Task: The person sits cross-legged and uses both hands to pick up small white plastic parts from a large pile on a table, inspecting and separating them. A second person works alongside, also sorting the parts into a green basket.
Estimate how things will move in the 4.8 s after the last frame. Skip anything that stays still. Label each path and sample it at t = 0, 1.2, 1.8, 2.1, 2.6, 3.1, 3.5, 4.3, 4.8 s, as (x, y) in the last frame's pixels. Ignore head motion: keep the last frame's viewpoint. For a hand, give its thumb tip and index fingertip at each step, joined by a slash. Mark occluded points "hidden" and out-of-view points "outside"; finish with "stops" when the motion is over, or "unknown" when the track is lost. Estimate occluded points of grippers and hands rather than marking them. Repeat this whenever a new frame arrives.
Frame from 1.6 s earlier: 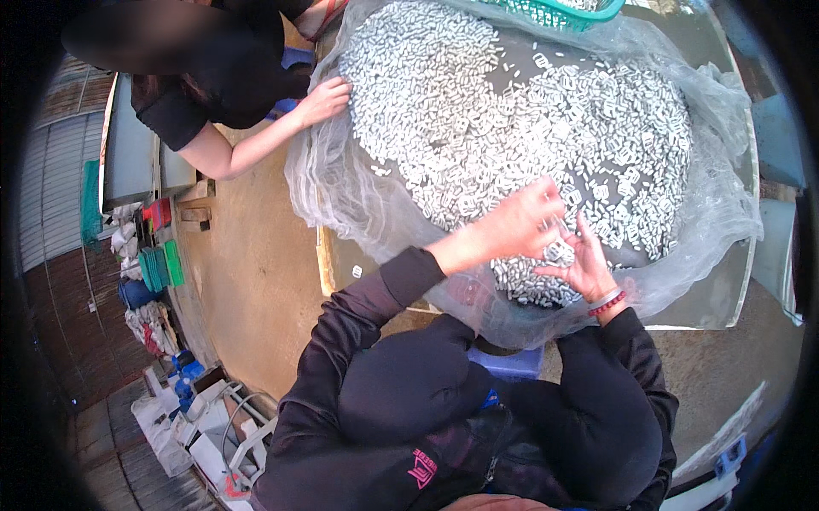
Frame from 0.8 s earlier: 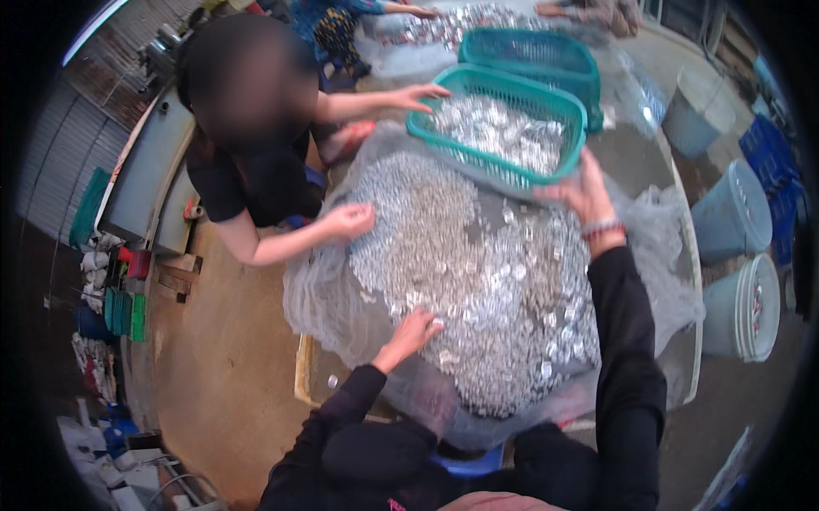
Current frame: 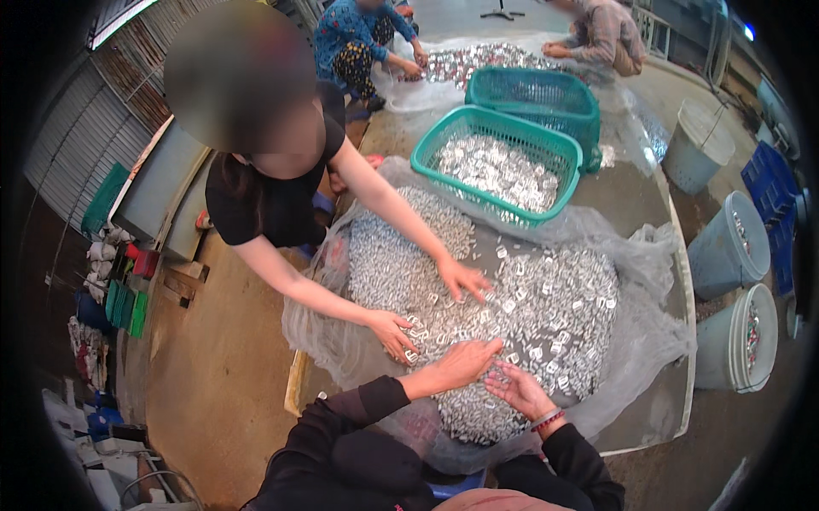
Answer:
handful of white plastic buckles: hidden (421, 331) (438, 343) (414, 312) (415, 321) (420, 321) (431, 329) (417, 305) (440, 314)
handful of white plastic buckles: hidden (537, 381) (544, 398) (544, 398) (538, 407) (545, 403) (546, 398) (560, 392) (562, 392)
left hand: (491, 359)/(494, 348) (420, 336)/(440, 323) (446, 349)/(440, 350) (421, 319)/(424, 309) (416, 314)/(419, 313) (432, 323)/(426, 323) (439, 338)/(440, 322) (437, 313)/(430, 307) (455, 322)/(449, 318)
right hand: (508, 363)/(497, 361) (536, 374)/(535, 372) (538, 400)/(542, 399) (549, 393)/(545, 391) (540, 398)/(526, 395) (539, 390)/(532, 391) (541, 384)/(532, 385) (561, 376)/(552, 377) (562, 374)/(553, 374)

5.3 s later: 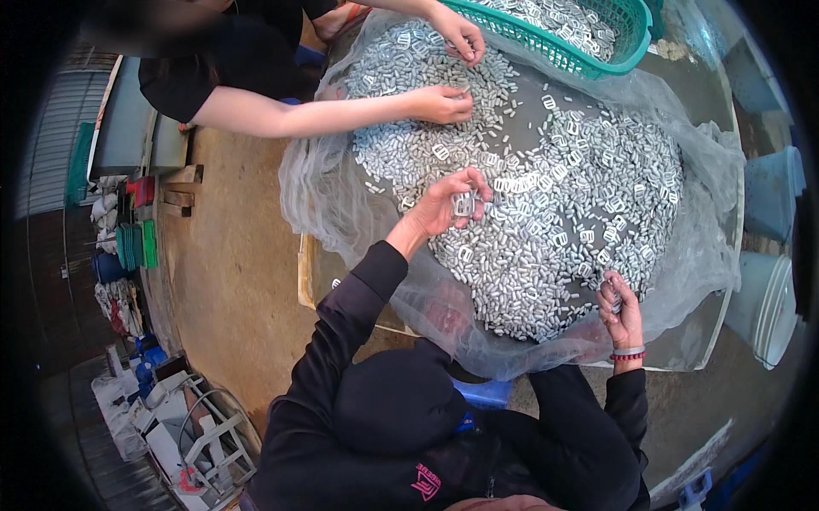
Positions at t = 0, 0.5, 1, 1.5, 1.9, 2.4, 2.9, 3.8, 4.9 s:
handful of white plastic buckles: (463, 203) (484, 184) (491, 182) (557, 272) (553, 280) (505, 232) (500, 150) (305, 300) (351, 286)
handful of white plastic buckles: (614, 299) (614, 302) (614, 303) (580, 294) (578, 299) (587, 303) (605, 309) (646, 281) (597, 322)
left hand: (472, 185)/(476, 190) (495, 193)/(490, 186) (504, 189)/(505, 175) (567, 286)/(572, 275) (561, 295)/(570, 285) (529, 217)/(532, 221) (511, 155)/(510, 148) (306, 297)/(306, 290) (341, 276)/(352, 256)
right hand: (618, 278)/(607, 277) (619, 281)/(608, 280) (617, 281)/(607, 280) (579, 282)/(568, 274) (576, 295)/(571, 291) (587, 288)/(581, 292) (608, 282)/(605, 305) (649, 237)/(648, 262) (580, 279)/(555, 277)

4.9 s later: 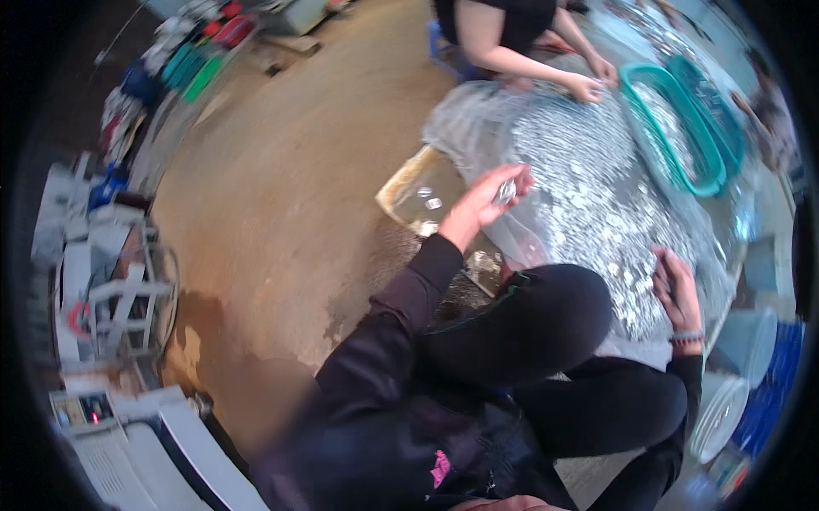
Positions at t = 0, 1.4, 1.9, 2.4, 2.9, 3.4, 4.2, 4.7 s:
handful of white plastic buckles: (505, 192) (594, 233) (585, 264) (605, 260) (617, 262) (612, 258) (607, 268) (614, 263)
handful of white plastic buckles: (668, 284) (620, 305) (623, 322) (611, 296) (622, 293) (615, 295) (607, 303) (615, 303)
left hand: (513, 176)/(521, 172) (598, 224)/(597, 221) (584, 276)/(591, 265) (610, 272)/(611, 264) (622, 266)/(620, 262) (615, 261)/(620, 254) (609, 275)/(611, 272) (615, 267)/(621, 267)
right hand: (671, 250)/(653, 250) (627, 290)/(616, 287) (633, 308)/(627, 309) (613, 281)/(607, 278) (626, 279)/(618, 278) (620, 279)/(613, 273) (606, 290)/(603, 291) (615, 289)/(613, 289)

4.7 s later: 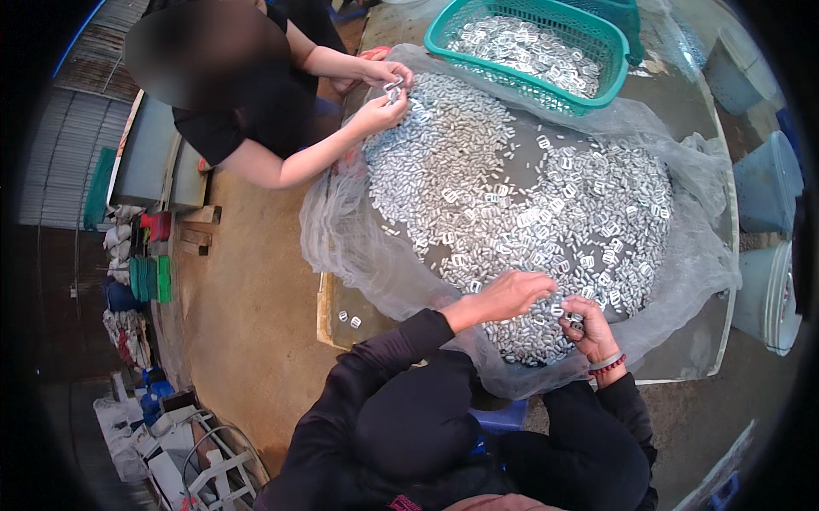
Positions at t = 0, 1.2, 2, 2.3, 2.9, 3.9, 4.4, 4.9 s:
handful of white plastic buckles: (540, 293) (517, 296) hidden hidden hidden hidden hidden hidden
handful of white plastic buckles: hidden hidden hidden hidden hidden (431, 230) (476, 221) (503, 243)
left hand: (545, 297)/(552, 290) (526, 266)/(533, 275) (454, 265)/(444, 255) (495, 279)/(494, 267) (416, 242)/(406, 237) (435, 206)/(440, 208) (483, 221)/(472, 229) (512, 253)/(507, 237)
right hand: (567, 306)/(565, 306) (576, 290)/(576, 268) (589, 300)/(593, 271) (560, 304)/(549, 274) (542, 299)/(534, 276) (564, 273)/(558, 269) (542, 285)/(548, 265) (579, 275)/(569, 270)

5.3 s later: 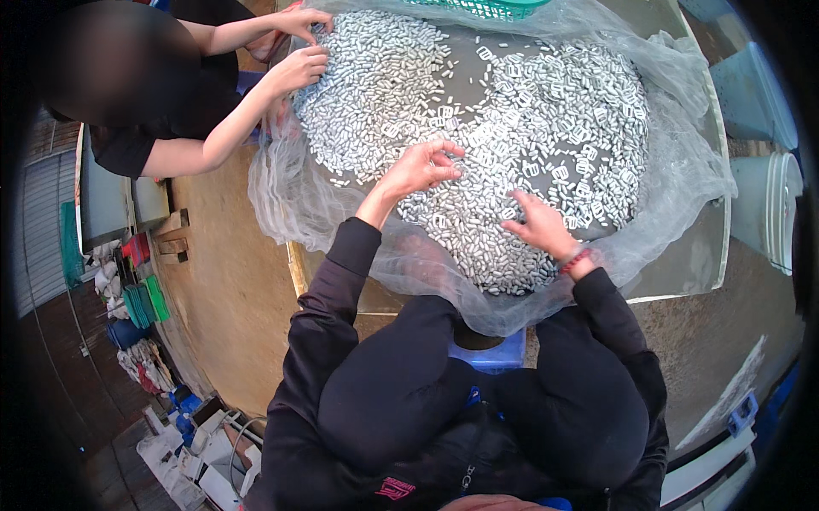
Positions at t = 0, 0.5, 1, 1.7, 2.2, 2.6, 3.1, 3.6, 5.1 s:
handful of white plastic buckles: (442, 161) (462, 198) (493, 220) (425, 219) (427, 183) (443, 153) (443, 165) (502, 191) (436, 172)
handful of white plastic buckles: (530, 215) (557, 210) (522, 226) (582, 210) (527, 212) (543, 197) (553, 204) (564, 223) (533, 218)
left hand: (457, 172)/(458, 161) (486, 188)/(485, 192) (501, 221)/(500, 220) (442, 224)/(436, 207) (429, 180)/(425, 174) (455, 160)/(449, 160) (461, 161)/(459, 167) (509, 204)/(509, 191) (453, 171)/(456, 163)
right hand: (509, 219)/(515, 197) (560, 187)/(551, 201) (508, 224)/(510, 223) (583, 179)/(576, 195) (514, 210)/(518, 207) (529, 196)/(535, 186) (554, 207)/(552, 194) (546, 211)/(550, 214) (527, 222)/(523, 207)

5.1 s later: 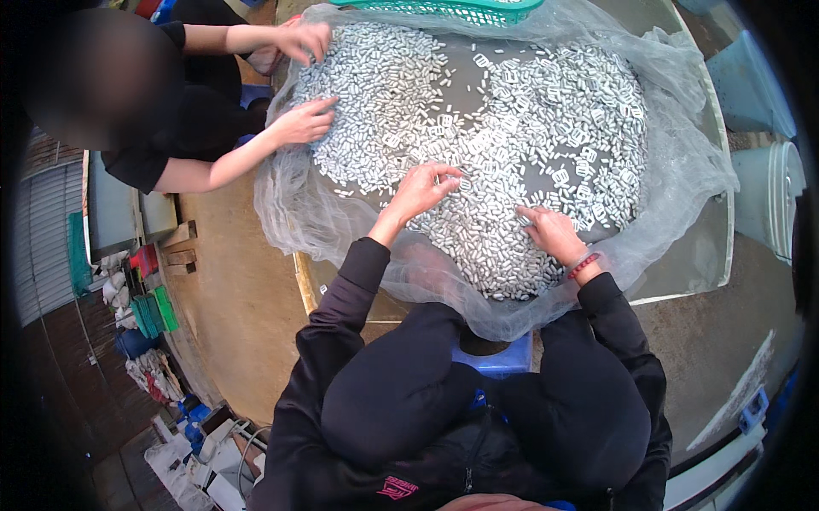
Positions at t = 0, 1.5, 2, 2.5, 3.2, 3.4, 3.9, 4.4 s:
handful of white plastic buckles: (438, 180) (454, 120) hidden hidden hidden hidden hidden hidden
single white plastic buckle: hidden hidden hidden hidden hidden hidden (459, 168) (478, 178)
left hand: (454, 179)/(457, 171) (436, 84)/(465, 84) (436, 155)/(428, 127) (428, 189)/(422, 169) (415, 154)/(422, 155) (440, 177)/(427, 169) (470, 160)/(461, 181) (475, 161)/(476, 178)
right hand: (529, 227)/(525, 212) (522, 189)/(527, 144) (492, 199)/(473, 163) (552, 208)/(538, 192) (505, 150)/(486, 136) (506, 186)/(488, 173) (558, 196)/(552, 180) (526, 237)/(539, 228)

